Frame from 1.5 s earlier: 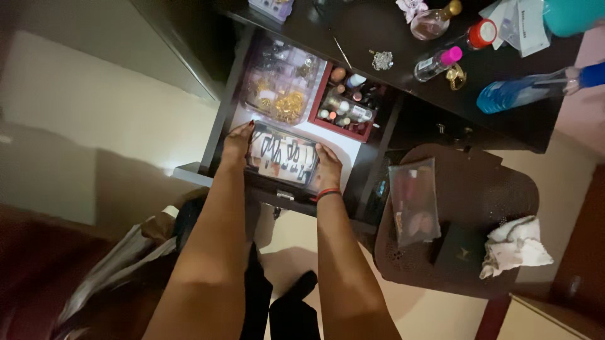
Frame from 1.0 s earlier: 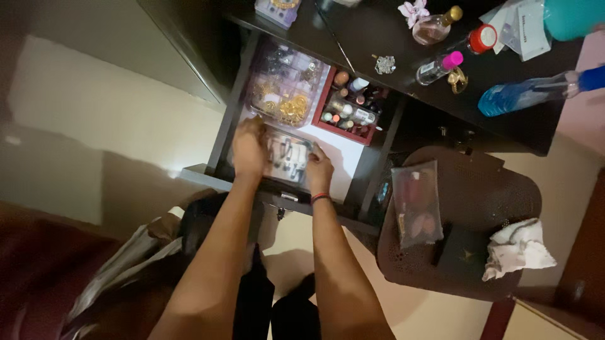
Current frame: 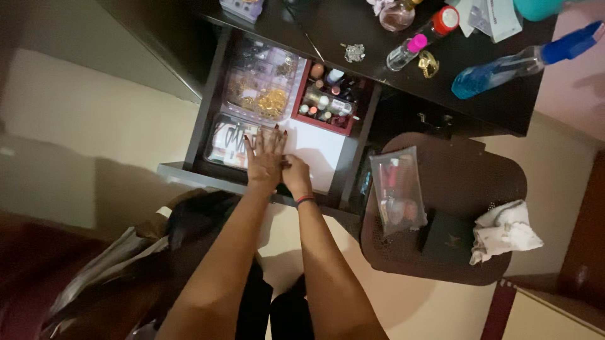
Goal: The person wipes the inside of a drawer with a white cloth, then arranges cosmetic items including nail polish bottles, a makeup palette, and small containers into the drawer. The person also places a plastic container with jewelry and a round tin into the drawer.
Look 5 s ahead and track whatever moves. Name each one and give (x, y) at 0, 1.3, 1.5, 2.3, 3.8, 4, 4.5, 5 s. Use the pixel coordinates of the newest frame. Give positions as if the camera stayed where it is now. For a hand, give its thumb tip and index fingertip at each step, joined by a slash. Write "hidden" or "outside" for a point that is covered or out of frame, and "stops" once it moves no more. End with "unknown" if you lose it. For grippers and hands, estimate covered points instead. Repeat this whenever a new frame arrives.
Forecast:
clear rectangular box of hair clips: (241, 145) (253, 149) stops
gold bangle: hidden outside outside (335, 25) (339, 37) stops
small lilac plastic case: (242, 7) (242, 7) (242, 7) (242, 7) (235, 134) (232, 134) (227, 130) (222, 132)
left hand: (284, 161)/(284, 134) (251, 142)/(239, 117) (252, 144)/(241, 119) (244, 138)/(234, 116) (208, 143)/(189, 112) (209, 144)/(190, 110) (219, 138)/(203, 112) (225, 139)/(213, 122)
right hand: (286, 164)/(281, 156) (247, 10)/outside (246, 5)/outside (326, 44)/(320, 20) (251, 166)/(246, 161) (246, 148)/(250, 129) (237, 139)/(236, 117) outside

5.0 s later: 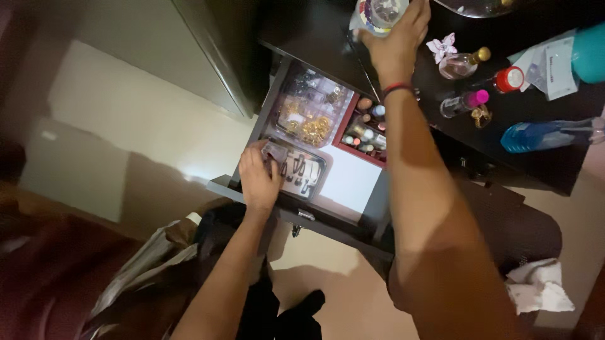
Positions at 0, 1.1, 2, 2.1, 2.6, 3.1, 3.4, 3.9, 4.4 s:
small lilac plastic case: (272, 154) (272, 156) (264, 166) stops
round clear candy jar: (377, 19) (374, 78) (369, 187) (373, 183) (380, 185) (367, 184) (362, 179) (364, 189) (357, 179)
round Fruit Candy lid: (381, 13) (377, 72) (369, 183) (372, 178) (380, 181) (367, 180) (364, 174) (381, 159) (351, 148)
small clear plastic cup: (386, 9) (387, 72) (389, 188) (402, 184) (476, 138) (493, 140) stops
left hand: (273, 161)/(265, 143) (277, 162)/(264, 144) (380, 215)/(370, 170) (390, 213)/(376, 172) (398, 210)/(382, 169) (385, 207)/(363, 169) (379, 202)/(363, 165) (376, 223)/(365, 166) (371, 208)/(358, 160)
right hand: (362, 34)/outside (362, 104)/(402, 56) (373, 201)/(397, 170) (389, 194)/(420, 169) (458, 145)/(484, 133) (467, 143)/(497, 134) (365, 202)/(375, 182) (411, 161)/(404, 158) (411, 112)/(416, 105)

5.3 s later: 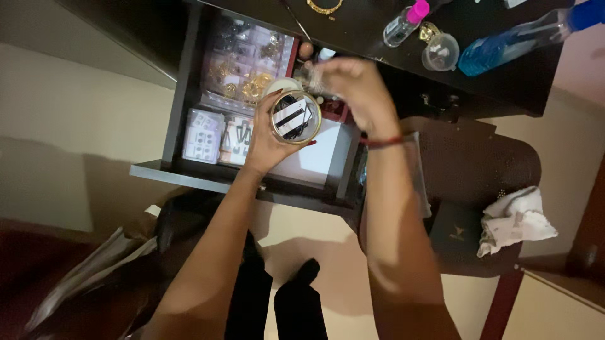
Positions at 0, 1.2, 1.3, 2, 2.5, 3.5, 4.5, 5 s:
round clear candy jar: (295, 117) (316, 125) (314, 125) (319, 135) (316, 136) (284, 127) (326, 146) (314, 138)
round Fruit Candy lid: (282, 89) (347, 103) (366, 100) (322, 134) (320, 135) (284, 124) (326, 144) (313, 137)
silver jeweled brooch: (315, 77) (320, 131) (318, 131) hidden hidden hidden hidden hidden
left hand: (312, 144)/(279, 93) (333, 153)/(305, 103) (330, 153)/(304, 104) (322, 153)/(315, 116) (324, 164)/(309, 116) (310, 155)/(274, 115) (319, 142)/(316, 127) (297, 132)/(290, 121)
right hand: (325, 79)/(320, 71) (363, 100)/(355, 94) (374, 107)/(370, 96) (307, 157)/(326, 120) (310, 178)/(311, 149) (394, 190)/(392, 189) (331, 151)/(334, 137) (304, 179)/(298, 174)

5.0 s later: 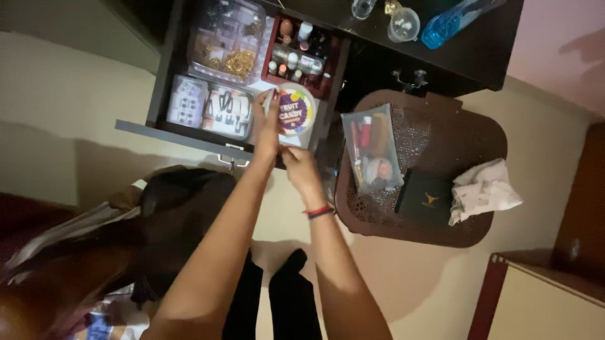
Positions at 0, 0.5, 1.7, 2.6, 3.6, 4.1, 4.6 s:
round clear candy jar: (292, 110) (282, 95) (287, 108) (304, 105) stops
round Fruit Candy lid: (292, 110) (282, 93) (288, 107) (304, 104) stops
small clear plastic cup: (403, 25) (403, 25) (403, 25) (403, 25) (399, 26) (301, 97) (300, 99)
left hand: (272, 97)/(268, 90) (263, 85)/(258, 76) (279, 103)/(267, 101) (291, 114)/(287, 98) (292, 115)/(288, 100) (288, 120)/(289, 101) (288, 108)/(289, 100)
right hand: (280, 145)/(276, 142) (291, 210)/(296, 212) (298, 219)/(301, 213) (296, 117)/(300, 100) (394, 47)/(398, 46) (301, 117)/(304, 115) (301, 118)/(304, 116)

